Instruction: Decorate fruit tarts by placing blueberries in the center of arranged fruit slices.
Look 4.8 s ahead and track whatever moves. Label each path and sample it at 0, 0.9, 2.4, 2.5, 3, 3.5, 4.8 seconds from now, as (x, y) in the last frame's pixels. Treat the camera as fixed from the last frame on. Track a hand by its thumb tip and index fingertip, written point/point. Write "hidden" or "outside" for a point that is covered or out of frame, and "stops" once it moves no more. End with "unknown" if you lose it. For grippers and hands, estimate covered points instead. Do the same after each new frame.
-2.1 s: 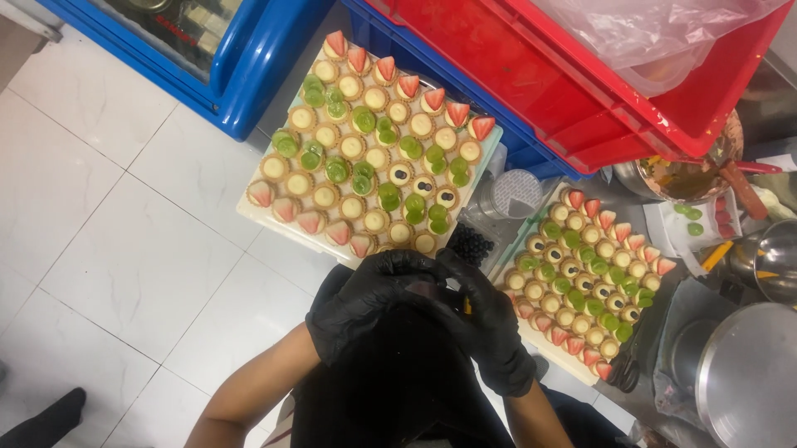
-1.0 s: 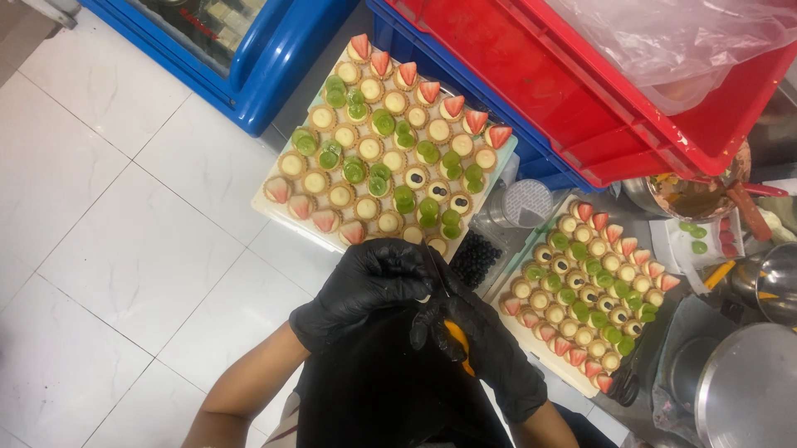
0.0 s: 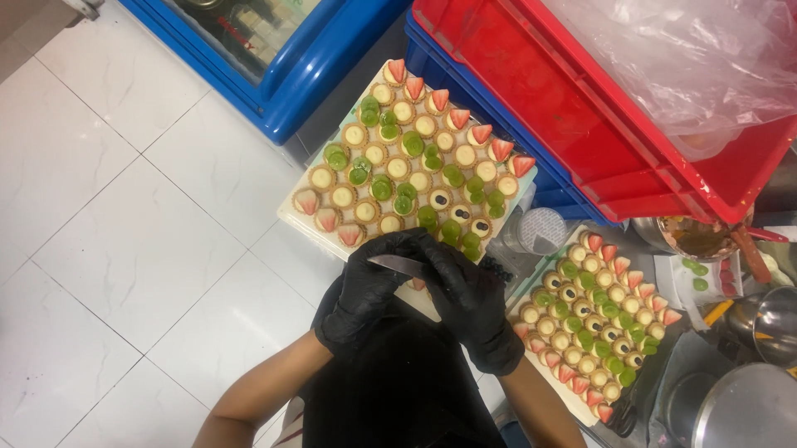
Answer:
small knife with orange handle: (405, 265) (424, 156) (532, 321) (528, 320) (482, 324) (471, 327) (411, 157)
blueberry: hidden hidden hidden hidden (468, 274) (460, 289) hidden
left hand: (416, 268)/(423, 247) (360, 232)/(358, 197) (470, 312)/(485, 292) (465, 307)/(479, 287) (457, 295)/(466, 273) (445, 297)/(452, 268) (383, 227)/(378, 185)
right hand: (425, 272)/(425, 237) (426, 183)/(438, 155) (477, 325)/(506, 290) (475, 327)/(502, 290) (497, 309)/(472, 266) (479, 302)/(446, 267) (410, 203)/(414, 163)

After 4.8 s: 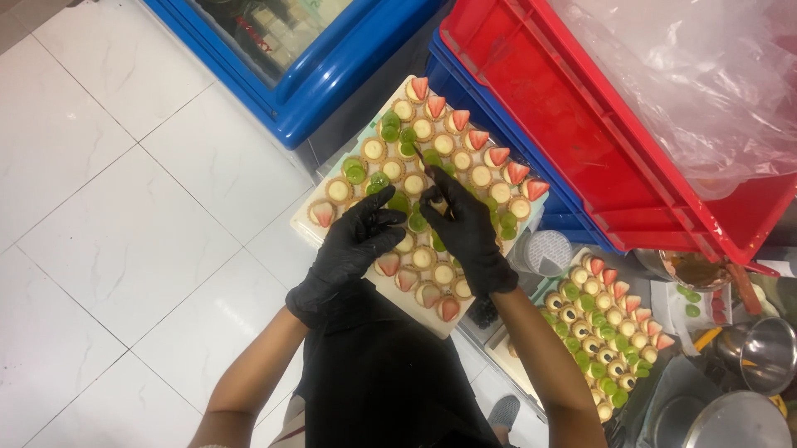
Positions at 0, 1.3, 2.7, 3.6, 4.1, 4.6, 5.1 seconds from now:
small knife with orange handle: (426, 165) hidden (535, 344) (491, 370) (480, 367) (506, 352) (407, 278)
left hand: (397, 236)/(393, 193) (411, 255)/(416, 221) (482, 345)/(495, 330) (468, 349)/(479, 306) (459, 347)/(469, 306) (442, 299)/(448, 258) (411, 268)/(423, 248)
right hand: (422, 211)/(428, 172) (500, 316)/(511, 305) (488, 352)/(510, 320) (490, 376)/(477, 318) (490, 359)/(463, 317) (467, 356)/(469, 314) (427, 281)/(428, 243)

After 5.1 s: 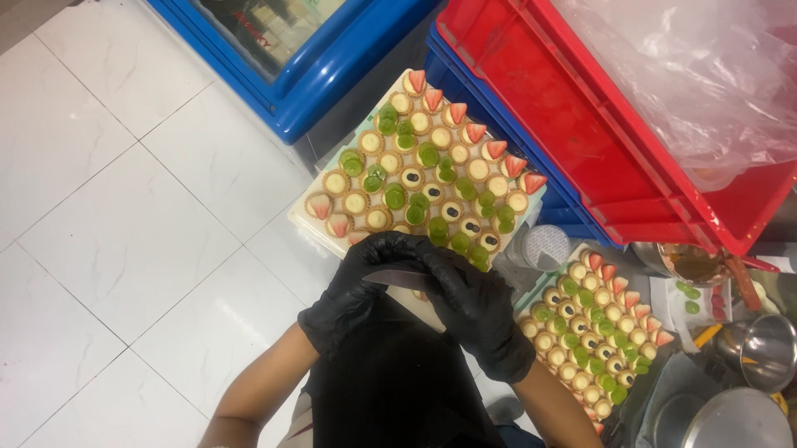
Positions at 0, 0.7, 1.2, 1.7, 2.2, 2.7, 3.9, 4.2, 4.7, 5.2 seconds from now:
small knife with orange handle: (405, 279) (386, 152) (418, 146) (457, 205) (499, 269) (544, 338) (480, 351) (476, 350) (458, 327) (437, 302)
left hand: (408, 268)/(420, 248) (329, 220)/(330, 192) (333, 227)/(336, 198) (383, 247)/(391, 221) (434, 292)/(442, 267) (491, 335)/(506, 315) (471, 338)/(485, 291) (462, 339)/(475, 291) (456, 338)/(467, 288) (435, 297)/(445, 258)
right hand: (425, 282)/(424, 243) (394, 172)/(395, 144) (414, 173)/(421, 144) (500, 311)/(510, 297) (501, 312)/(515, 298) (502, 342)/(511, 315) (488, 349)/(470, 331) (486, 352)/(467, 315) (472, 355)/(455, 317) (453, 313)/(458, 274)

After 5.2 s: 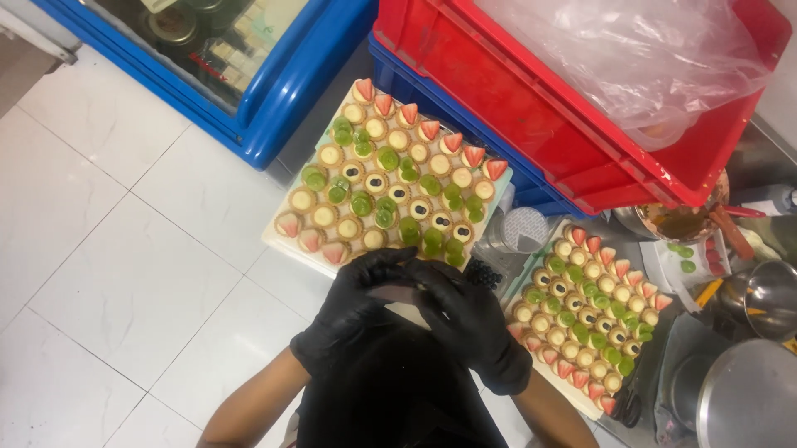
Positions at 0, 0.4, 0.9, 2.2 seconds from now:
small knife with orange handle: (401, 294) (385, 297) (360, 205) (422, 235)
left hand: (401, 290)/(409, 251) (366, 285)/(374, 246) (335, 247)/(335, 209) (269, 214)/(280, 194)
right hand: (420, 303)/(416, 264) (391, 295)/(363, 265) (353, 223)/(348, 176) (406, 247)/(414, 213)

